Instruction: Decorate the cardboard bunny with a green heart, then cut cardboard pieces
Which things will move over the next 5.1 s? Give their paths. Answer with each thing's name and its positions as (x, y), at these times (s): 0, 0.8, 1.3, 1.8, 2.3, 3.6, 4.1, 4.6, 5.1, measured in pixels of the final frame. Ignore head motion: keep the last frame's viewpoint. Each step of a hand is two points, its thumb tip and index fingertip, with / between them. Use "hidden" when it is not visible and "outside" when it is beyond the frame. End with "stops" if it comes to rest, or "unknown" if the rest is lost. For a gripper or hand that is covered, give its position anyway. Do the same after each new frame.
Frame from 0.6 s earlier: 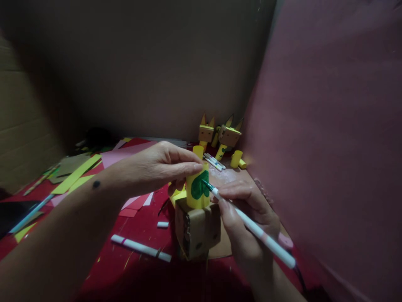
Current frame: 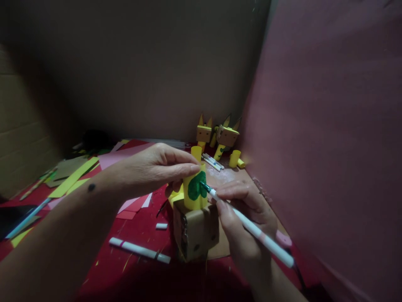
cardboard bunny with yellow body and green heart: (196, 211) (197, 211) (196, 211) (197, 211) (190, 209) (189, 212) (189, 210) (187, 204) (180, 205)
white marker with green tip: (247, 224) (251, 218) (253, 218) (257, 219) (251, 223) (253, 210) (220, 191) (219, 193) (205, 197)
left hand: (203, 172)/(202, 183) (203, 171)/(194, 185) (203, 172)/(196, 183) (203, 172)/(195, 184) (190, 169)/(177, 189) (186, 172)/(175, 191) (185, 171)/(173, 191) (182, 170)/(175, 185) (176, 171)/(179, 180)
right hand: (219, 201)/(218, 198) (222, 197)/(223, 196) (223, 197)/(225, 197) (227, 198)/(228, 198) (223, 202)/(221, 200) (227, 187)/(226, 178) (188, 209)/(204, 174) (190, 201)/(205, 171) (177, 201)/(194, 174)

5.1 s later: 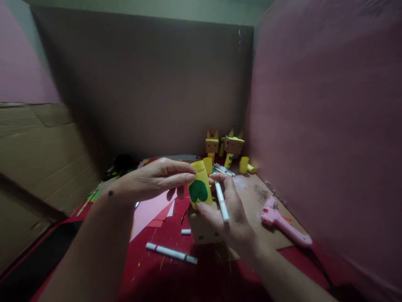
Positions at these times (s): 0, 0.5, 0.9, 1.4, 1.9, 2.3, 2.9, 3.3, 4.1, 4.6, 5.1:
cardboard bunny with yellow body and green heart: (202, 206) (186, 211) (178, 219) (174, 222) (171, 225) stops
white marker with green tip: (221, 199) (196, 209) (208, 234) (201, 240) (199, 240) (198, 240) (198, 241) (200, 243) (205, 242) (199, 239) (204, 242)
left hand: (197, 179)/(198, 187) (184, 191)/(182, 205) (173, 192)/(171, 213) (169, 192)/(167, 215) (168, 194)/(166, 217) (168, 194)/(165, 217) (168, 195)/(165, 217) (169, 194)/(164, 218) (169, 194)/(168, 215) stops
right hand: (200, 203)/(210, 181) (178, 217)/(186, 188) (192, 219)/(181, 209) (180, 225)/(176, 220) (177, 223)/(173, 220) (177, 224)/(173, 221) (178, 224)/(173, 221) (180, 223)/(174, 224) (184, 224)/(176, 225) (180, 223)/(174, 220) (184, 224)/(177, 227)

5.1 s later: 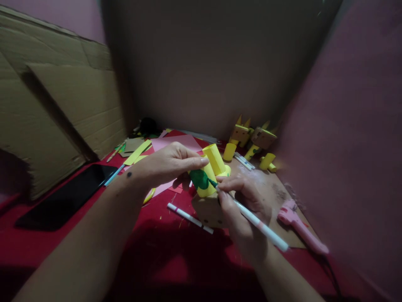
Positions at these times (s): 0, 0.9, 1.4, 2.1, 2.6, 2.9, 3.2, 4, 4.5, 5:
left hand: (213, 164)/(205, 182) (212, 164)/(206, 182) (212, 164)/(206, 181) (211, 165)/(207, 181) (212, 164)/(207, 180) (211, 163)/(204, 182) (210, 151)/(205, 182) stops

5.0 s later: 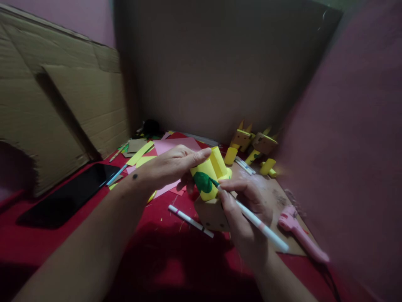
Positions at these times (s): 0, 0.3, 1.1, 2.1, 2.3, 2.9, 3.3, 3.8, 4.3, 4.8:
cardboard bunny with yellow body and green heart: (210, 195) (209, 195) (208, 196) (214, 186) (215, 186) (216, 180) (222, 180) (224, 181) (224, 185) (227, 186)
white marker with green tip: (250, 216) (248, 214) (244, 215) (259, 192) (243, 191) (248, 186) (256, 183) (260, 180) (255, 189) (258, 194)
left hand: (216, 154)/(208, 186) (215, 154)/(206, 186) (217, 154)/(205, 186) (210, 149)/(208, 175) (210, 147)/(209, 174) (211, 150)/(209, 171) (210, 147)/(210, 168) (210, 150)/(209, 173) (217, 148)/(217, 169) (227, 144)/(225, 161)
right hand: (225, 193)/(221, 192) (223, 192)/(221, 191) (219, 192)/(217, 191) (231, 188)/(244, 164) (216, 199)/(232, 167) (223, 193)/(234, 167) (233, 189)/(240, 166) (238, 189)/(240, 164) (233, 197)/(238, 171) (234, 199)/(243, 171)

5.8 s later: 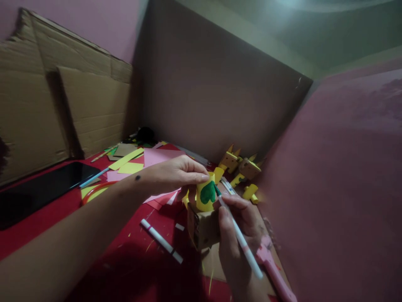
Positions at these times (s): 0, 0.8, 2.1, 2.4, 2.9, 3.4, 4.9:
right hand: (224, 208)/(223, 202) (223, 206)/(222, 200) (222, 208)/(219, 203) (223, 207)/(220, 201) (221, 208)/(217, 205) stops

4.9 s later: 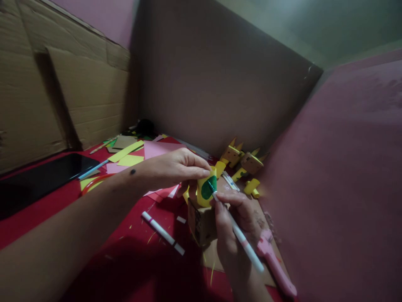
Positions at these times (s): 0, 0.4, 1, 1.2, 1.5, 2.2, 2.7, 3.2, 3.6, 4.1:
cardboard bunny with yellow body and green heart: (203, 207) (206, 206) (197, 199) (196, 199) (199, 196) (223, 186) (228, 196) (227, 197) (238, 196) (234, 190)
white marker with green tip: (236, 227) (246, 234) (219, 221) (213, 222) (218, 220) (231, 169) (223, 185) (221, 184) (303, 198) (253, 199)
left hand: (213, 177)/(211, 189) (211, 175)/(209, 187) (193, 166)/(192, 178) (191, 168)/(190, 179) (183, 168)/(184, 182) (176, 171)/(175, 179) (169, 170)/(168, 176) (172, 174)/(172, 179) (187, 182)/(186, 185) (230, 189)/(232, 172)
right hand: (221, 202)/(218, 199) (230, 204)/(227, 196) (189, 227)/(218, 195) (190, 230)/(213, 198) (203, 225)/(216, 196) (239, 186)/(227, 184) (234, 196)/(222, 197) (236, 197)/(220, 195) (279, 190)/(287, 177) (237, 198)/(252, 188)

